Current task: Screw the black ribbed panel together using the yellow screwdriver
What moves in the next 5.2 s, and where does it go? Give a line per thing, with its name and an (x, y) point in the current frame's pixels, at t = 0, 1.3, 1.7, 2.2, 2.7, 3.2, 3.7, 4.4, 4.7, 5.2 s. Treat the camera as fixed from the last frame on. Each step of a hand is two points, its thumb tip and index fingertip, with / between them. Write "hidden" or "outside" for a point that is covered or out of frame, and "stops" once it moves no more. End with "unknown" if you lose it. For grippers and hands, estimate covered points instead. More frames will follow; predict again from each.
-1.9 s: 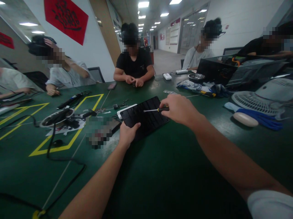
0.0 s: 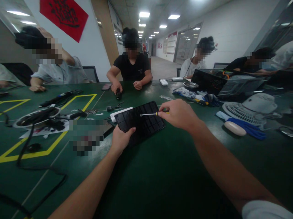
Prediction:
right hand: (160, 112)/(159, 113) (160, 115)/(159, 115) (158, 116)/(159, 115) (167, 115)/(163, 111) (166, 112)/(160, 113) (165, 109)/(159, 114) (165, 109)/(160, 114) (166, 113)/(160, 115) stops

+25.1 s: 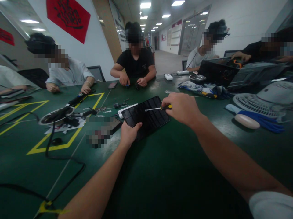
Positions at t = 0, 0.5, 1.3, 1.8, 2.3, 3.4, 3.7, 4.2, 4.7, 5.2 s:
black ribbed panel: (146, 117) (146, 117) (145, 117) (145, 117) (145, 117) (146, 117) (146, 117) (146, 117) (147, 116) (156, 112)
yellow and black screwdriver: (163, 108) (163, 108) (163, 109) (163, 110) (163, 110) (164, 114) (173, 109) (206, 109) (221, 104) (221, 104)
left hand: (141, 123)/(136, 118) (141, 123)/(136, 119) (141, 123)/(136, 118) (141, 123)/(135, 118) (141, 123)/(135, 118) (141, 123)/(136, 118) (140, 123)/(136, 118) (140, 123)/(136, 118) (142, 123)/(138, 117) (154, 134)/(151, 125)
right hand: (167, 109)/(163, 108) (167, 109)/(163, 108) (164, 109)/(164, 109) (163, 109)/(163, 109) (163, 110)/(163, 109) (165, 113)/(167, 114) (175, 110)/(174, 110) (208, 111)/(208, 109) (175, 126)/(175, 118) (159, 132)/(156, 122)

